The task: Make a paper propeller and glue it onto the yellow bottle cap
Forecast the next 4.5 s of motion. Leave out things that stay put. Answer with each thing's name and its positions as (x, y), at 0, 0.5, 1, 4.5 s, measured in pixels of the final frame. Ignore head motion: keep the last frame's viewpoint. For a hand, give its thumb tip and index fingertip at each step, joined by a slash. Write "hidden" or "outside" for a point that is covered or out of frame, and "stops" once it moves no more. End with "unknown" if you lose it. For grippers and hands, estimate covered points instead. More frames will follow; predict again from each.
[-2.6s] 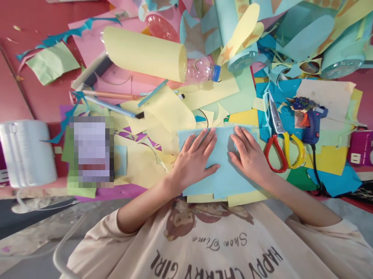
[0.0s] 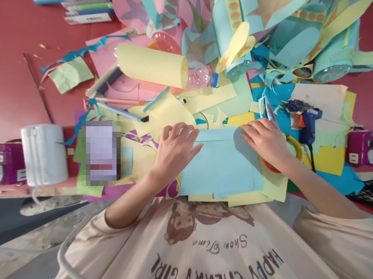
light blue paper sheet: (220, 161) (222, 162) (226, 94) (207, 69)
red and yellow scissors: (273, 120) (273, 120) (273, 120) (240, 163)
left hand: (198, 142)/(201, 133) (208, 134)/(209, 132) (186, 108)/(187, 104) (189, 117)/(193, 113)
right hand: (243, 135)/(242, 130) (246, 134)/(239, 130) (295, 139)/(297, 147) (240, 169)/(246, 179)

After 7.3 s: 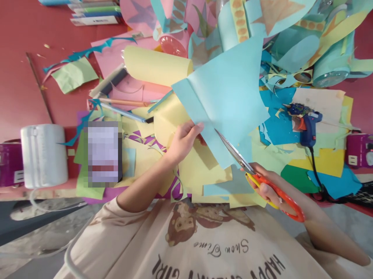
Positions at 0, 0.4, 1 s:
left hand: (204, 122)/(204, 134) (210, 126)/(207, 126) (216, 130)/(210, 129)

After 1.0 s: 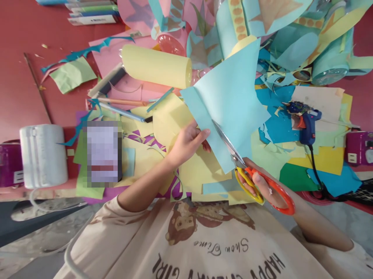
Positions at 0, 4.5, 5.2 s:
light blue paper sheet: (230, 101) (238, 118) (240, 118)
left hand: (215, 129)/(209, 128) (204, 124)/(198, 141) (210, 125)/(199, 140)

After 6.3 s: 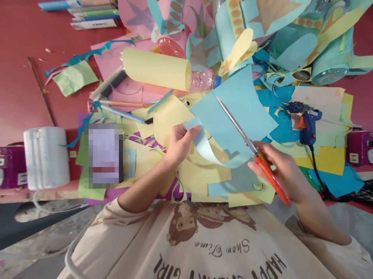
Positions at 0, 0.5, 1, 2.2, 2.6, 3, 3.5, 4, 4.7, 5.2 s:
red and yellow scissors: (256, 153) (248, 122) (248, 117) stops
light blue paper strip: (207, 153) (206, 143) (218, 136) (238, 127) (238, 130) (232, 129) (233, 128) stops
left hand: (200, 125)/(194, 140) (204, 128)/(204, 137) (207, 113)/(204, 128) (213, 131)/(219, 124) (220, 130)/(216, 124) (217, 127)/(213, 124) (218, 128)/(217, 122) (216, 127)/(216, 121) (214, 123)/(212, 119) (215, 124)/(211, 119)
right hand: (248, 163)/(245, 151) (253, 132)/(252, 118) (216, 158)/(223, 162) (223, 126)/(230, 121) (222, 130)/(223, 124) (222, 128)/(226, 132) (223, 125)/(227, 134) (224, 124)/(228, 133) (226, 122)/(228, 130) (226, 122)/(227, 130)

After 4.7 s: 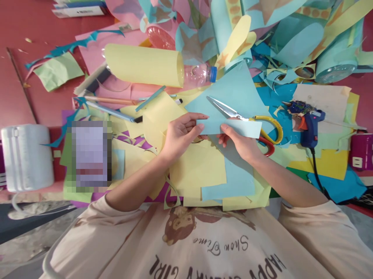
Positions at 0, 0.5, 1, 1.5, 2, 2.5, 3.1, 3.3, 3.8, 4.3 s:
light blue paper strip: (227, 126) (228, 127) (227, 126) (229, 125) (231, 125) (235, 125) (234, 124) (226, 130) (215, 123) (212, 128)
left hand: (207, 124)/(206, 119) (208, 124)/(205, 119) (208, 125)/(205, 119) (204, 122)/(202, 116) (203, 122)/(196, 111) (200, 125)/(206, 127) (205, 127)/(197, 105) (214, 131)/(211, 131) (204, 123)/(198, 127) (206, 127)/(203, 132)
right hand: (221, 122)/(223, 131) (221, 122)/(222, 131) (222, 122)/(223, 131) (222, 121)/(227, 129) (225, 120)/(228, 127) (227, 121)/(229, 127) (226, 120)/(228, 127) (220, 127)/(223, 136) (254, 113)/(228, 130) (218, 132)/(222, 135)

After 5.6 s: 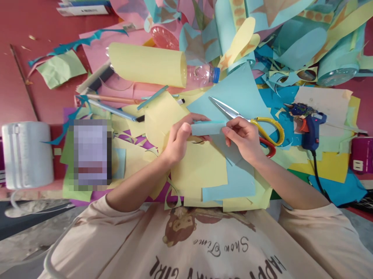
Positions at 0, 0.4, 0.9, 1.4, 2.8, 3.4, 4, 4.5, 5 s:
light blue paper strip: (207, 129) (210, 128) (210, 128) (209, 124) (210, 135) (214, 138) (209, 142) (209, 142) (210, 138)
left hand: (195, 121)/(208, 123) (211, 127)/(207, 120) (209, 126)/(209, 121) (207, 122)/(202, 112) (206, 130)/(206, 134) (214, 136)/(218, 134) (215, 144)/(217, 150) (217, 132)/(215, 152) (217, 137)/(219, 148)
right hand: (222, 128)/(228, 134) (223, 127)/(228, 133) (224, 126)/(231, 134) (223, 127)/(228, 123) (234, 123)/(224, 124) (221, 133)/(226, 135) (218, 137)/(226, 141) (254, 136)/(251, 121) (250, 135)/(249, 115)

